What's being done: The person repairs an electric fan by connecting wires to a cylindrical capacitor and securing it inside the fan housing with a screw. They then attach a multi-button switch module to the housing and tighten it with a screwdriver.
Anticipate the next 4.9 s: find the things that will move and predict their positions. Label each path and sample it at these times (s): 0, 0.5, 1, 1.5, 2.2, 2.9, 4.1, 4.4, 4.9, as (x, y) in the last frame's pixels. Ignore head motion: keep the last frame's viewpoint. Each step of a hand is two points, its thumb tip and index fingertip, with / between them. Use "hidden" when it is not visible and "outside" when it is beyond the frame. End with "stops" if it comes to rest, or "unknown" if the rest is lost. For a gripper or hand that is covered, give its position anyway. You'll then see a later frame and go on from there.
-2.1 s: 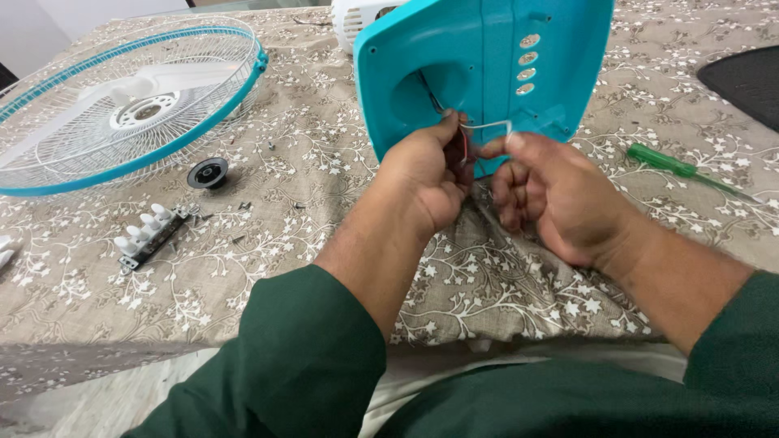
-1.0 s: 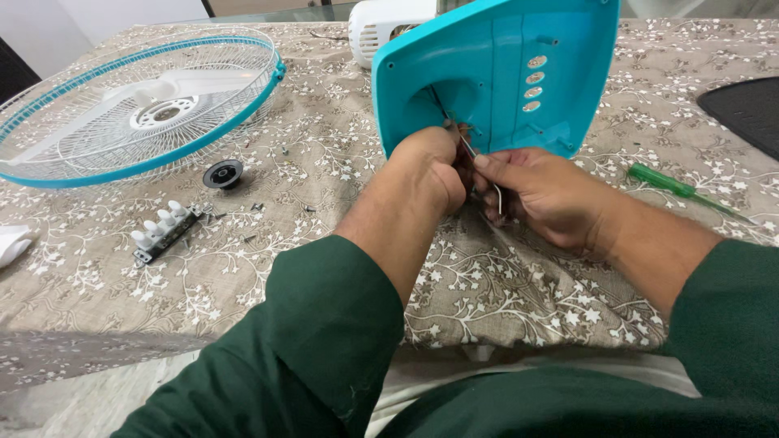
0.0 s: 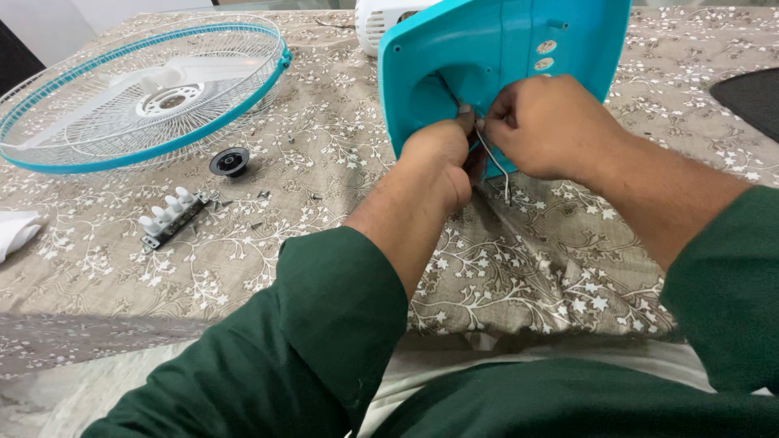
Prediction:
bundle of coloured fan wires: (480, 136) (483, 143) (488, 136) (473, 139) (475, 139) (478, 139) (464, 148) stops
left hand: (465, 108)/(473, 120) (466, 103)/(478, 118) (490, 147)/(507, 153) (490, 159)/(491, 151) (494, 159)/(498, 155) (501, 160)/(503, 157) (201, 183)/(202, 184) (398, 206)/(389, 208) (479, 238)/(476, 225)
right hand: (490, 129)/(496, 124) (507, 204)/(513, 211) (527, 181)/(518, 188) (555, 182)/(549, 191) (544, 183)/(539, 178) (588, 148)/(568, 182) (536, 192)/(559, 198) (654, 196)/(669, 201) outside

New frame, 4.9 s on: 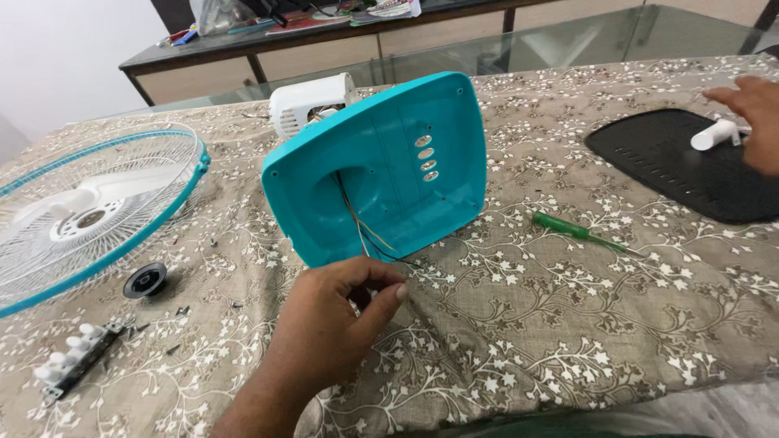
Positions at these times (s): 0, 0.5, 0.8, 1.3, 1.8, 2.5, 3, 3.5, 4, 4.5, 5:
white cylindrical capacitor: (713, 135) outside (604, 231) (530, 340) (463, 396) (499, 366) (554, 350) (534, 310) (426, 258) (416, 253) (416, 259)
bundle of coloured fan wires: (362, 227) (362, 227) (362, 227) (362, 227) (362, 227) (362, 227) (365, 175) (378, 157) (396, 131) (401, 119) (400, 126)
left hand: (399, 294)/(398, 279) (406, 267)/(402, 267) (487, 260)/(488, 249) (467, 233)/(479, 235) (505, 254)/(514, 265) (516, 245)/(500, 251) (410, 238)/(415, 229) (438, 179)/(437, 170) (413, 132)/(411, 132) (414, 122)/(423, 119) (414, 127)/(426, 129)
right hand: (730, 139)/(714, 102) (778, 93)/outside (600, 219)/(596, 216) (526, 288)/(522, 293) (519, 219)/(496, 225) (519, 269)/(501, 269) (559, 252)/(546, 264) (544, 210)/(528, 216) (445, 164)/(441, 163) (429, 159)/(426, 166) (423, 162)/(421, 171)

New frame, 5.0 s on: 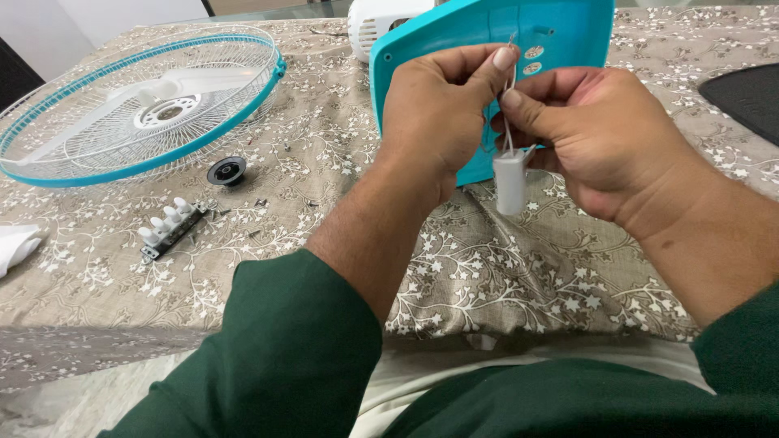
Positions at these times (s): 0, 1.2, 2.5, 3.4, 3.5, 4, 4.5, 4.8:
white cylindrical capacitor: (510, 184) (475, 208) (469, 208) (473, 201) (473, 201) (471, 204) (468, 212) (468, 205)
bundle of coloured fan wires: (510, 44) hidden hidden hidden hidden hidden (432, 98) (433, 91)
left hand: (510, 54)/(516, 62) (518, 129)/(511, 136) (516, 136)/(514, 142) (521, 131)/(518, 132) (517, 134)/(514, 135) (526, 141)/(521, 143) (514, 151)/(512, 152) (512, 141)/(512, 149)
right hand: (512, 95)/(505, 107) (537, 133)/(536, 119) (546, 146)/(541, 118) (549, 133)/(546, 116) (550, 141)/(546, 105) (545, 138)/(543, 131) (549, 149)/(541, 138) (534, 150)/(531, 135)

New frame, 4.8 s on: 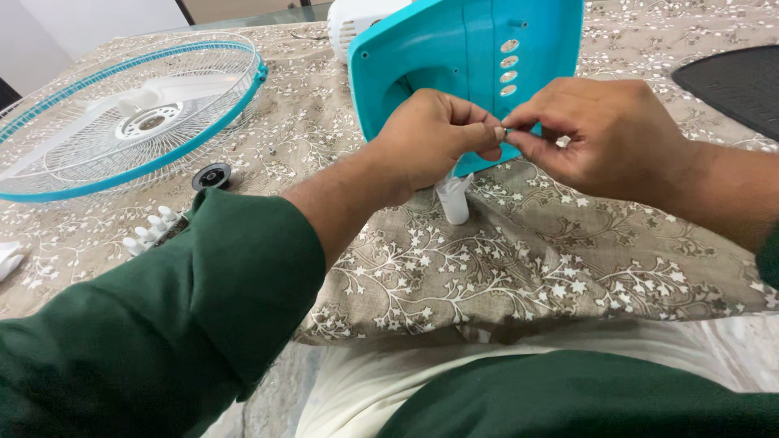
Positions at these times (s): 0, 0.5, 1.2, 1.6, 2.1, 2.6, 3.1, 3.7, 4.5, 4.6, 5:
white cylindrical capacitor: (453, 201) (458, 213) (453, 202) (452, 201) (453, 200) (450, 205) (450, 201) (456, 216) stops
left hand: (494, 134)/(495, 143) (500, 151)/(506, 141) (501, 139)/(499, 145) (498, 139)/(498, 141) (496, 126)/(498, 135) (487, 137)/(484, 139) (499, 134)/(497, 143) (500, 144)/(493, 140) (500, 135)/(492, 134) stops
right hand: (514, 143)/(511, 127) (524, 145)/(517, 150) (524, 138)/(526, 132) (520, 139)/(513, 141) (506, 126)/(513, 116) (515, 123)/(509, 135) (513, 118)/(512, 108) (514, 123)/(515, 138) (515, 130)/(516, 126) (515, 131)/(513, 129) (515, 126)/(521, 126)

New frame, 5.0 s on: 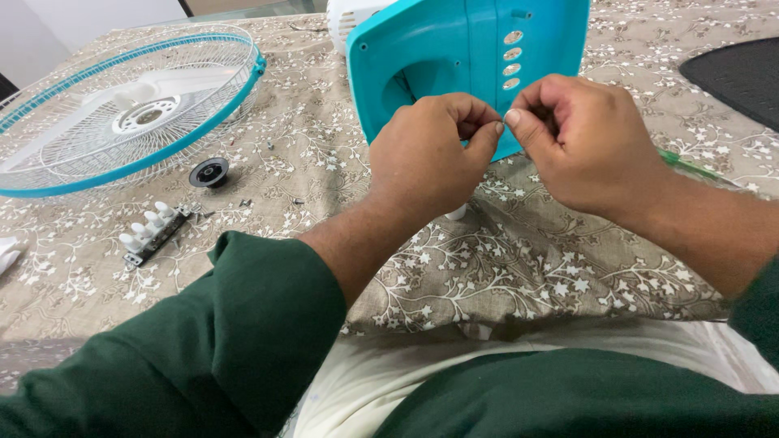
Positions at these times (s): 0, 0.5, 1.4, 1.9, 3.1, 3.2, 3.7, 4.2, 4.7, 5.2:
white cylindrical capacitor: (455, 213) (455, 210) (460, 192) (437, 195) hidden hidden (416, 175) (448, 177) (480, 178) (500, 158)
bundle of coloured fan wires: (408, 89) (405, 90) (431, 128) (431, 128) (431, 128) (431, 128) (431, 128) (431, 128) (431, 128) (428, 119)
small dark screw: (246, 202) (246, 202) (246, 202) (246, 202) (246, 202) (244, 205) (241, 210) (393, 188) (551, 165) (553, 163)
left hand: (498, 129)/(494, 125) (492, 125)/(489, 123) (422, 171)/(415, 156) (239, 232)/(233, 224) (178, 241)/(174, 234) (185, 245)/(181, 240) (194, 240)/(189, 237) (219, 221)/(215, 207) (488, 181)/(457, 165) (502, 143)/(447, 113)
right hand: (515, 119)/(521, 119) (520, 102)/(510, 114) (462, 207)/(482, 182) (422, 227)/(473, 231) (211, 220)/(217, 197) (213, 220)/(222, 202) (211, 222)/(215, 210) (380, 252)/(370, 243) (568, 173)/(563, 166) (578, 170)/(571, 162)

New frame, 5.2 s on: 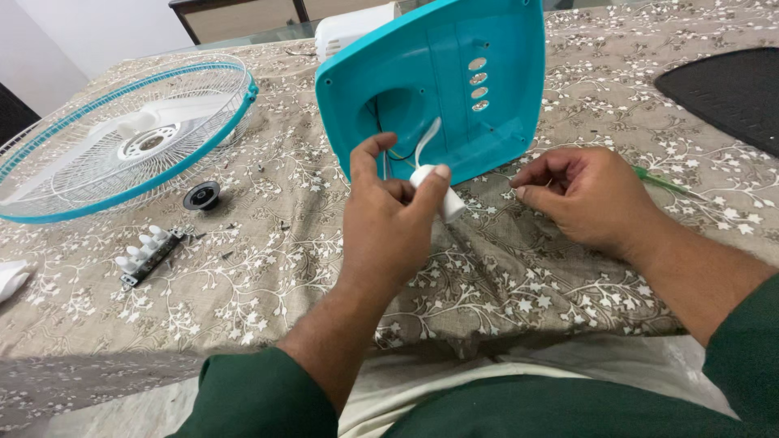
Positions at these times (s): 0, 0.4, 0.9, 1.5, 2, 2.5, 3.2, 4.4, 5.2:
white cylindrical capacitor: (438, 192) (404, 142) (389, 135) (395, 122) (400, 125) (401, 119) (406, 119) (399, 95) (369, 107)
bundle of coloured fan wires: (387, 148) (384, 100) (367, 105) (383, 96) (394, 89) (395, 87) (396, 88) hidden (410, 145)
small dark screw: (512, 185) (509, 188) (509, 188) (511, 189) (514, 190) (512, 162) hidden hidden hidden
left hand: (437, 179)/(389, 150) (382, 115)/(384, 123) (418, 150)/(365, 122) (410, 132)/(376, 103) (408, 142)/(386, 99) (411, 136)/(384, 91) (421, 142)/(389, 100) (406, 123)/(386, 110) (383, 117)/(357, 90)
right hand: (523, 197)/(518, 188) (520, 198)/(514, 191) (518, 198)/(515, 189) (519, 199)/(514, 192) (522, 201)/(518, 192) (514, 171)/(508, 162) (435, 115)/(434, 110) (415, 105)/(416, 105) (461, 129)/(462, 122)

